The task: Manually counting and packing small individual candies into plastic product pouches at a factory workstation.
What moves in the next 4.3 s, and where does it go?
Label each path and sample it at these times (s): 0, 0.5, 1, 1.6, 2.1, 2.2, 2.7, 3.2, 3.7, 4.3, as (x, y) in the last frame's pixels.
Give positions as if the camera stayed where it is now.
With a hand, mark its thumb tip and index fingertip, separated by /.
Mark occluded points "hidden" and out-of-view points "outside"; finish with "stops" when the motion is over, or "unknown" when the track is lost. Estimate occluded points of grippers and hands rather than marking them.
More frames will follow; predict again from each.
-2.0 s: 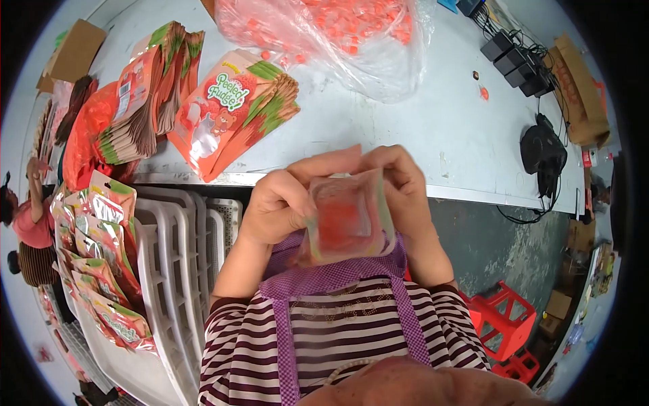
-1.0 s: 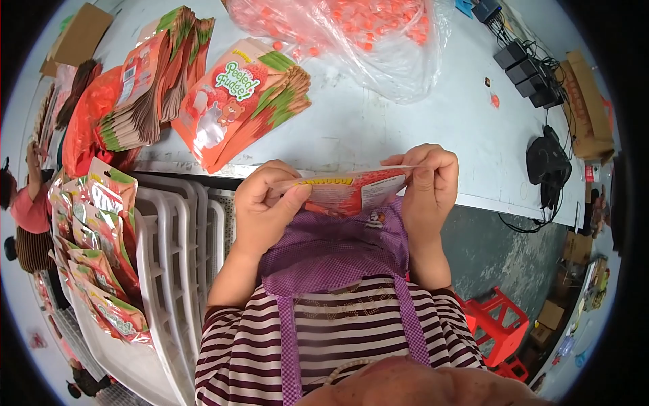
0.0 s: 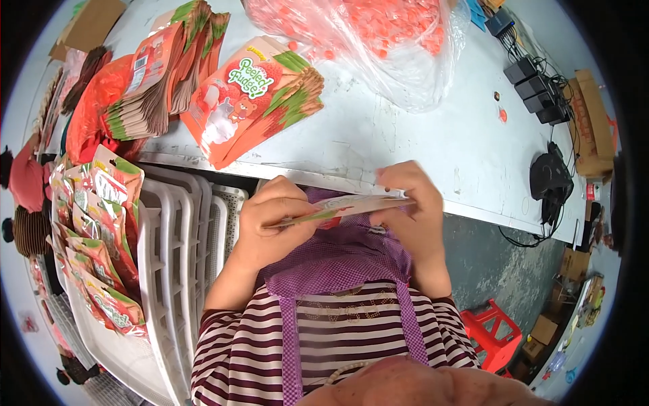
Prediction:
red and green candy pouch: (340, 209) (324, 248) (282, 271) (79, 343) (96, 307) (90, 303) stops
red and green candy pouch: (235, 95) (235, 95) (235, 95) (235, 95) (235, 95) (235, 95) (261, 91) (272, 110) (239, 146) (264, 151)
left hand: (315, 223)/(316, 209) (321, 250)/(319, 243) (269, 280)/(252, 265) (97, 347)/(86, 340) (124, 314)/(94, 318) (140, 305)/(100, 305) (284, 144)/(271, 113) (284, 169)/(280, 143) (299, 161)/(295, 165) (282, 199)/(298, 184)
right hand: (367, 210)/(378, 192) (353, 229)/(345, 229) (335, 241)/(330, 236) (312, 232)/(307, 209) (326, 203)/(315, 196) (333, 195)/(323, 188) (345, 174)/(341, 159) (322, 114)/(323, 117) (304, 168)/(313, 165) (328, 165)/(335, 162)

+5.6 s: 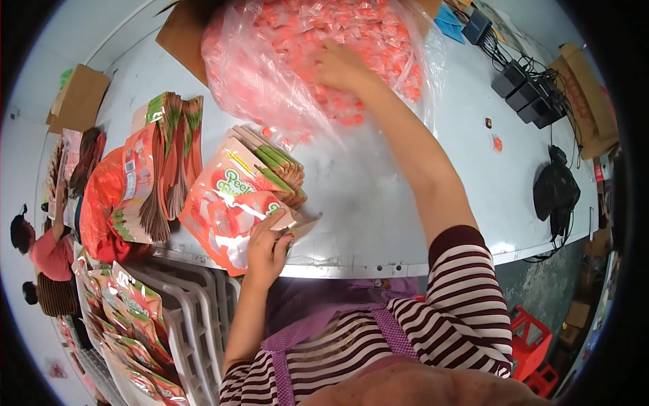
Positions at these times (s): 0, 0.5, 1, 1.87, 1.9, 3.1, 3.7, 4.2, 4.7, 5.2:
bunch of wrapped red candies: (337, 91) (398, 165) (417, 206) (407, 211) (407, 211) (393, 218) (386, 224) stops
left hand: (289, 238)/(280, 239) (282, 230)/(275, 233) (276, 229)/(270, 229) stops
right hand: (309, 75)/(311, 58) (385, 155)/(383, 141) (448, 219)/(453, 202) (358, 249)/(373, 223) (358, 249)/(373, 222) (410, 222)/(417, 207) (403, 219)/(410, 197) (409, 197)/(416, 175) (398, 201)/(405, 180) (432, 187)/(437, 171)

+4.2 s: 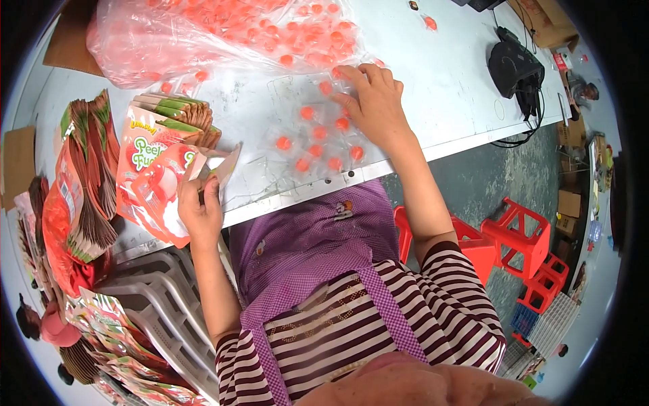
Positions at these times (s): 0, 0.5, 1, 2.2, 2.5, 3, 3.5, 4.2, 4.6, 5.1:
bunch of wrapped red candies: (322, 132) (323, 132) (323, 131) (322, 130) (324, 129) (324, 134) (318, 134) (318, 133) (318, 129) (315, 119)
left hand: (210, 180)/(201, 182) (209, 179)/(202, 182) (210, 180)/(203, 183) (214, 178)/(206, 181) (213, 180)/(205, 184) (217, 177)/(207, 184) (218, 178)/(207, 183) (217, 181)/(206, 177) (223, 180)/(217, 170) (230, 177)/(223, 169)
right hand: (342, 96)/(343, 71) (331, 104)/(332, 79) (367, 80)/(368, 62) (352, 106)/(353, 91) (339, 101)/(338, 71) (335, 101)/(329, 85) (333, 152)/(309, 108) (307, 135)/(299, 111) (310, 123)/(316, 117) (314, 41)/(304, 61)

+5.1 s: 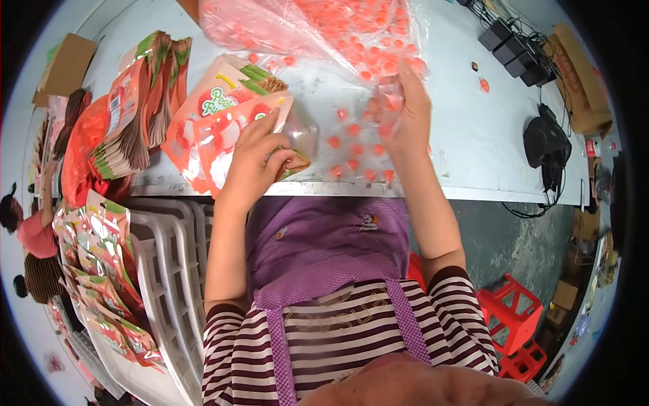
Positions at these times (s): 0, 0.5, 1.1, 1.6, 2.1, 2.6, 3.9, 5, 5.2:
red and green candy pouch: (243, 140) (240, 149) (248, 173) (274, 200) (275, 188) (287, 178) (272, 180) (274, 193) (278, 182)
bunch of wrapped red candies: (373, 132) (313, 122) (295, 158) (365, 150) (361, 148) (360, 146) hidden (270, 194) (272, 187)
left hand: (284, 154)/(282, 145) (285, 153)/(283, 141) (275, 179)/(272, 169) (274, 204)/(272, 200) (270, 199)/(265, 192) (284, 185)/(282, 177) (292, 187)/(291, 181) (265, 217)/(258, 212) (269, 208)/(266, 204)
right hand: (396, 67)/(383, 80) (305, 97)/(294, 103) (302, 162)/(285, 155) (284, 241)/(276, 201) (367, 179)/(380, 136) (359, 163)/(364, 148) (311, 178)/(305, 168) (330, 149)/(330, 127) (333, 141)/(345, 137)

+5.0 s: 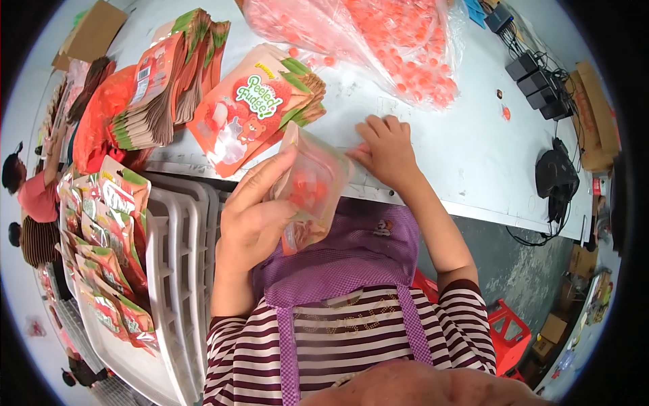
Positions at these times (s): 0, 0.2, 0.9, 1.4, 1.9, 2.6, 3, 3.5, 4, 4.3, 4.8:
red and green candy pouch: (309, 188) (314, 178) (298, 173) (271, 262) (224, 287) (235, 318) (248, 325) (260, 297) (247, 250) (247, 251) (236, 257)
left hand: (297, 210)/(291, 205) (300, 203)/(300, 198) (315, 182)/(313, 180) (284, 233)/(281, 234) (218, 271)/(212, 279) (230, 316)/(226, 321) (242, 316)/(236, 323) (240, 323)/(226, 326) (235, 271)/(230, 259) (223, 265)/(219, 257) (221, 275)/(217, 268)
right hand: (356, 155)/(360, 133) (361, 147)/(373, 145) (336, 141)/(325, 144) (265, 277)/(273, 217) (259, 318)/(235, 277) (262, 311)/(250, 307) (279, 297)/(265, 302) (269, 243)/(263, 229) (279, 218)/(286, 220) (291, 192)/(295, 195) (281, 217)/(280, 210)

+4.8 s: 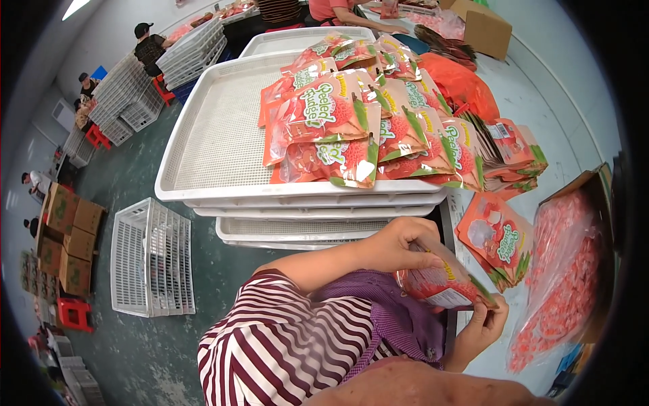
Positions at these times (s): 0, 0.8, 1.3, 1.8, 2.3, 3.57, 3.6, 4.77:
red and green candy pouch: (444, 276) (432, 293) (425, 281) (419, 298) (420, 296) (249, 25) (250, 30) hidden
left hand: (434, 269)/(435, 262) (424, 293)/(431, 282) (416, 289)/(429, 277) (413, 298)/(430, 290) (412, 294)/(426, 286) (249, 41)/(250, 34) (248, 45)/(248, 35) (310, 57)/(349, 26)
right hand: (478, 302)/(484, 300) (440, 302)/(449, 299) (445, 304)/(470, 289) (434, 304)/(438, 299) (442, 314)/(446, 307) (470, 294)/(477, 287) (469, 293)/(475, 287) (479, 272)/(495, 259)

